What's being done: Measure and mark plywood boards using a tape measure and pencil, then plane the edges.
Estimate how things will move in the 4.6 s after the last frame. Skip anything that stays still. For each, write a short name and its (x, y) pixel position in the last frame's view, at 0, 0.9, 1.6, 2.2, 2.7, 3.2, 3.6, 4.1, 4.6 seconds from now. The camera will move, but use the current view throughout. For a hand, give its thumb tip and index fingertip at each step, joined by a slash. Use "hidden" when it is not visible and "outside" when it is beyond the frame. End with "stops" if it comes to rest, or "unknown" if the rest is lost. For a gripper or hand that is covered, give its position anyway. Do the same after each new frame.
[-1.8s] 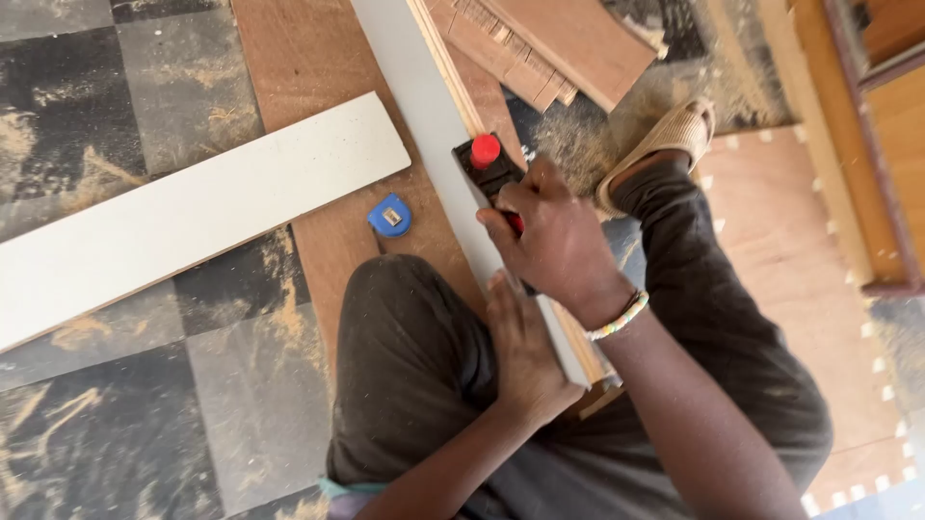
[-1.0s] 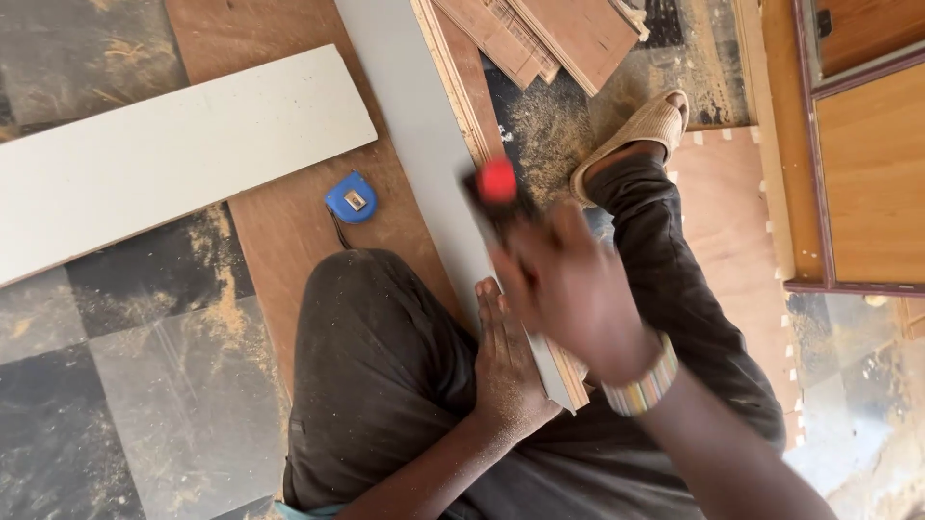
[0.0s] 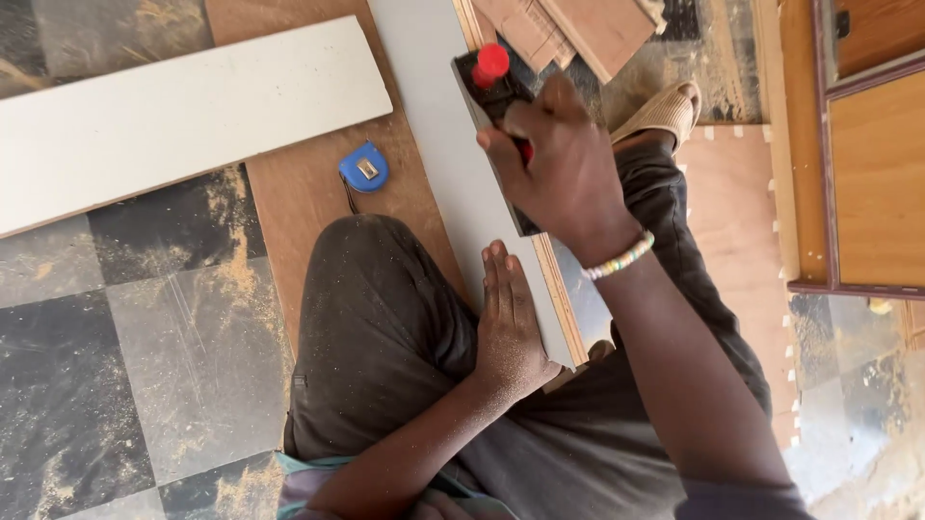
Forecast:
black hand plane with red knob: (509, 133) (511, 202) (506, 170) (484, 183) (566, 422) (493, 247) (486, 228) (525, 343) (445, 58)
plywood board with one grey-white face: (462, 116) (448, 113) (456, 120) (430, 120) (444, 130) (434, 129) (419, 118) (417, 89) (420, 95)
left hand: (586, 335)/(508, 264) (578, 346)/(496, 270) (582, 345)/(498, 268) (569, 348)/(501, 276) (560, 344)/(487, 282) (561, 356)/(482, 282) (559, 344)/(498, 280) (551, 336)/(484, 265) (548, 330)/(474, 262)
right hand: (486, 132)/(519, 147) (513, 207)/(523, 210) (500, 168)/(510, 183) (472, 185)/(488, 190) (542, 453)/(556, 434) (483, 258)/(491, 252) (483, 252)/(483, 213) (504, 362)/(511, 335) (428, 42)/(455, 62)

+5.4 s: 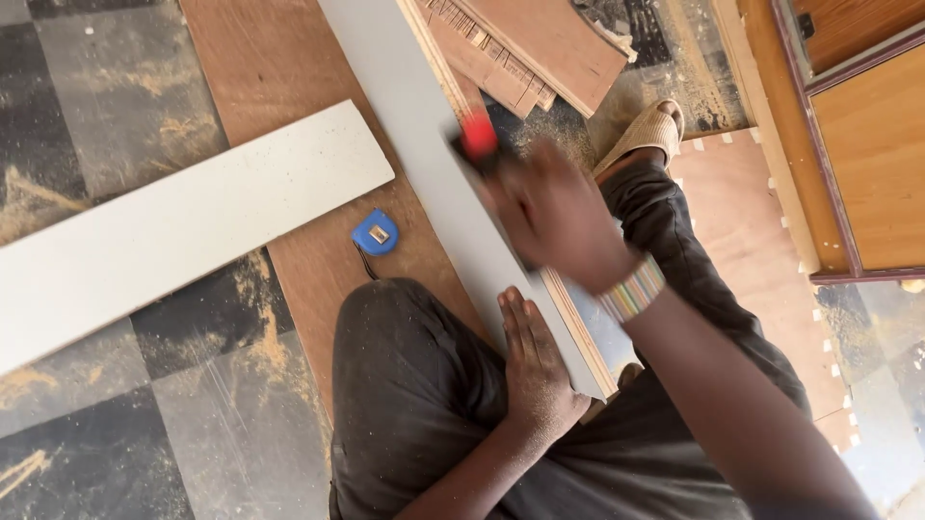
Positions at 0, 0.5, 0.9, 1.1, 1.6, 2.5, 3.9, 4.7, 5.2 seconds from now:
black hand plane with red knob: (502, 191) (481, 176) (556, 286) (546, 259) (530, 225) (587, 335) (527, 228) (542, 248) outside
plywood board with one grey-white face: (445, 166) (437, 161) (447, 156) (436, 140) (451, 146) (438, 146) (444, 153) (439, 145) (438, 145)
left hand: (614, 362)/(526, 301) (605, 364)/(526, 309) (617, 367)/(540, 305) (604, 352)/(533, 298) (621, 372)/(543, 306) (614, 361)/(537, 304) (618, 356)/(534, 300) (596, 348)/(546, 308) (588, 349)/(532, 308)
right hand: (499, 193)/(515, 200) (456, 169)/(488, 182) (548, 302)/(545, 267) (535, 278)/(540, 257) (524, 232)/(521, 213) (581, 353)/(583, 335) (517, 247)/(518, 222) (532, 265)/(530, 232) outside

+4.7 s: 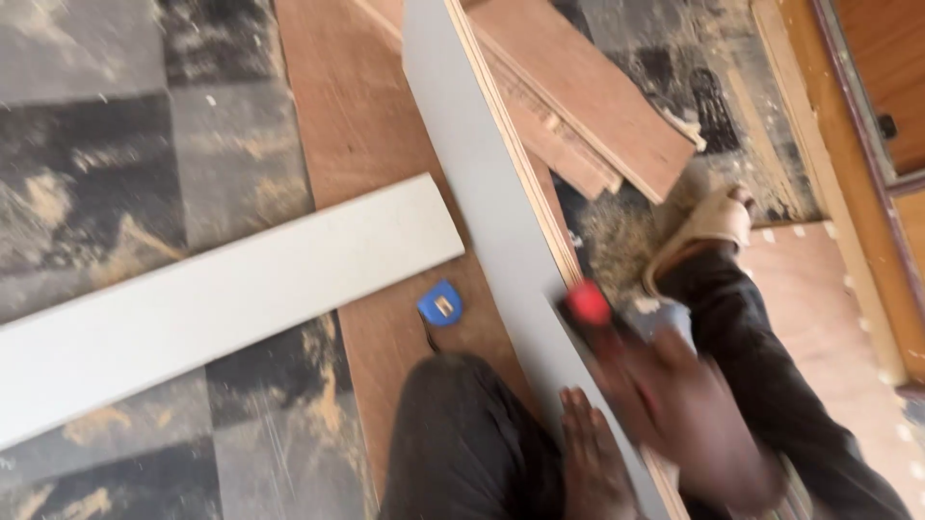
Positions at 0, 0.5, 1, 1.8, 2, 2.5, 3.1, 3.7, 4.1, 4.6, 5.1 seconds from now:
black hand plane with red knob: (611, 357) (513, 115) (591, 309) (615, 393) (541, 224) (626, 389) (542, 237) (473, 84) (680, 396) (664, 368) (656, 389)
plywood board with one grey-white face: (506, 234) (507, 236) (506, 235) (503, 236) (504, 248) (513, 251) (494, 233) (495, 233) (525, 231) (571, 286) (577, 335)
left hand: (653, 460)/(602, 410) (647, 463)/(589, 409) (652, 454)/(591, 402) (662, 460)/(592, 407) (665, 464)/(585, 396) (688, 497)/(593, 410) (632, 455)/(579, 403) (623, 452)/(577, 404) (675, 470)/(617, 410) outside/(689, 464) outside/(684, 511)
right hand: (600, 373)/(598, 338) (490, 102)/(519, 111) (575, 327)/(581, 301) (604, 415)/(609, 386) (526, 225)/(551, 236) (610, 407)/(615, 385) (542, 248)/(553, 249) (458, 74)/(488, 73) (746, 366)/(690, 372) (648, 378)/(658, 357) (638, 390)/(656, 374)

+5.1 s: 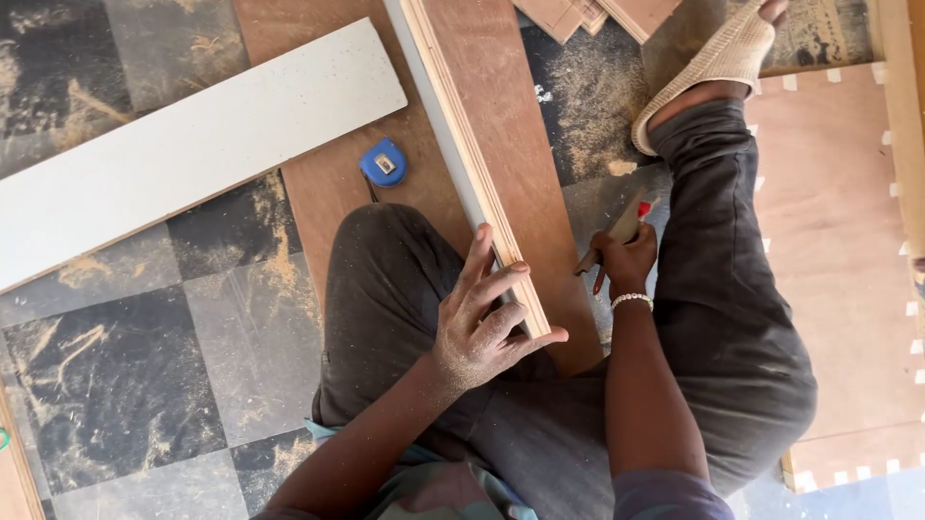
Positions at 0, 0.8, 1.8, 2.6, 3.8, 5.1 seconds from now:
black hand plane with red knob: (614, 237) (630, 232) (630, 232) hidden (650, 240) (723, 298)
plywood board with one grey-white face: (454, 133) (450, 125) outside outside (480, 57) (522, 50)
left hand: (568, 339)/(530, 297) (465, 39)/outside unknown
right hand: (597, 239)/(622, 226) (552, 289)/(520, 268) unknown

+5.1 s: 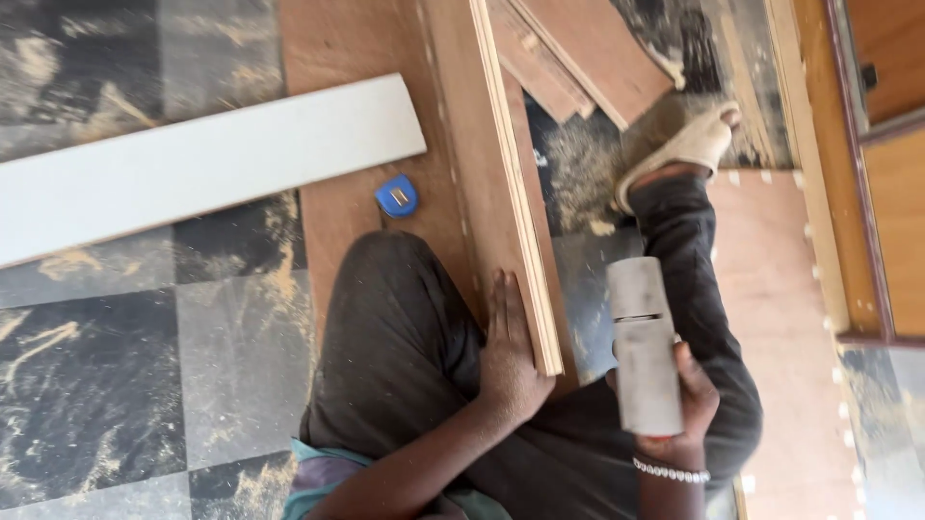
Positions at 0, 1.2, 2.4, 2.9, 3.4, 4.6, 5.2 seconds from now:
black hand plane with red knob: (645, 347) (579, 404) (519, 239) (497, 196) (556, 406) (496, 202) (476, 180)
plywood board with one grey-white face: (488, 144) (478, 168) (474, 155) (471, 167) (473, 165) (476, 190) (465, 186)
left hand: (550, 346)/(504, 277) (568, 350)/(496, 287) (555, 351)/(496, 291) (555, 349)/(498, 292) (554, 350)/(488, 291) (535, 360)/(489, 303) (535, 359)/(485, 300)
right hand: (688, 350)/(656, 334) (563, 418)/(579, 428) (527, 250)/(523, 249) (502, 202)/(509, 214) (533, 410)/(552, 415) (507, 207)/(507, 216) (479, 179)/(492, 200)

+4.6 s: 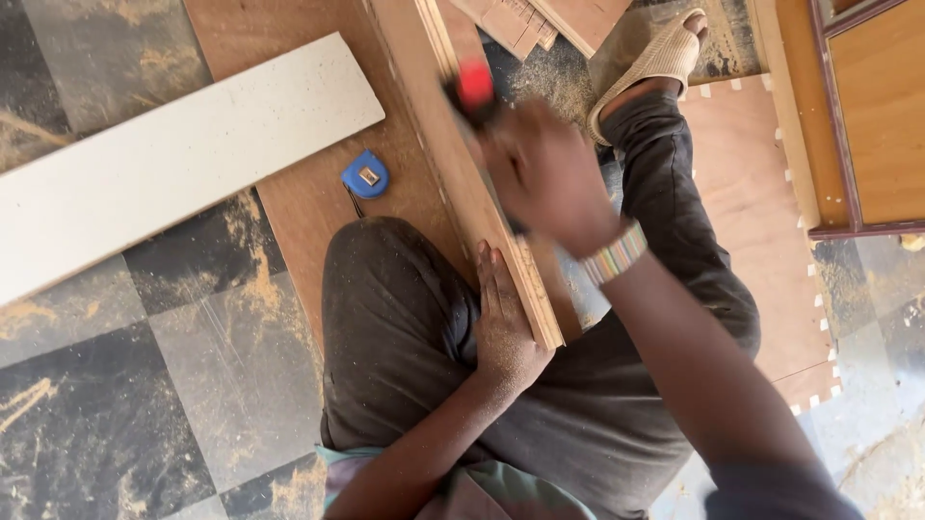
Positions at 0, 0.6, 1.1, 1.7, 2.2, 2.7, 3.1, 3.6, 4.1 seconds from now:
black hand plane with red knob: (494, 144) (470, 122) (558, 337) (570, 376) (493, 159) (486, 188) (534, 303) (438, 55) (498, 252)
plywood board with one grey-white face: (454, 127) (440, 125) (441, 118) (445, 132) (449, 137) (441, 130) (437, 131) (434, 118) (392, 86)
left hand: (551, 303)/(493, 254) (550, 301)/(489, 252) (568, 318)/(483, 256) (566, 320)/(489, 266) (546, 304)/(483, 258) (531, 302)/(478, 258) (553, 307)/(501, 260) (543, 307)/(478, 261) (545, 310)/(484, 266)
right hand: (501, 145)/(502, 156) (463, 117)/(481, 139) (550, 362)/(555, 354) (557, 400)/(574, 395) (493, 156)/(503, 173) (482, 195)/(496, 202) (530, 317)/(529, 299) (425, 48)/(450, 65) (498, 274)/(501, 254)

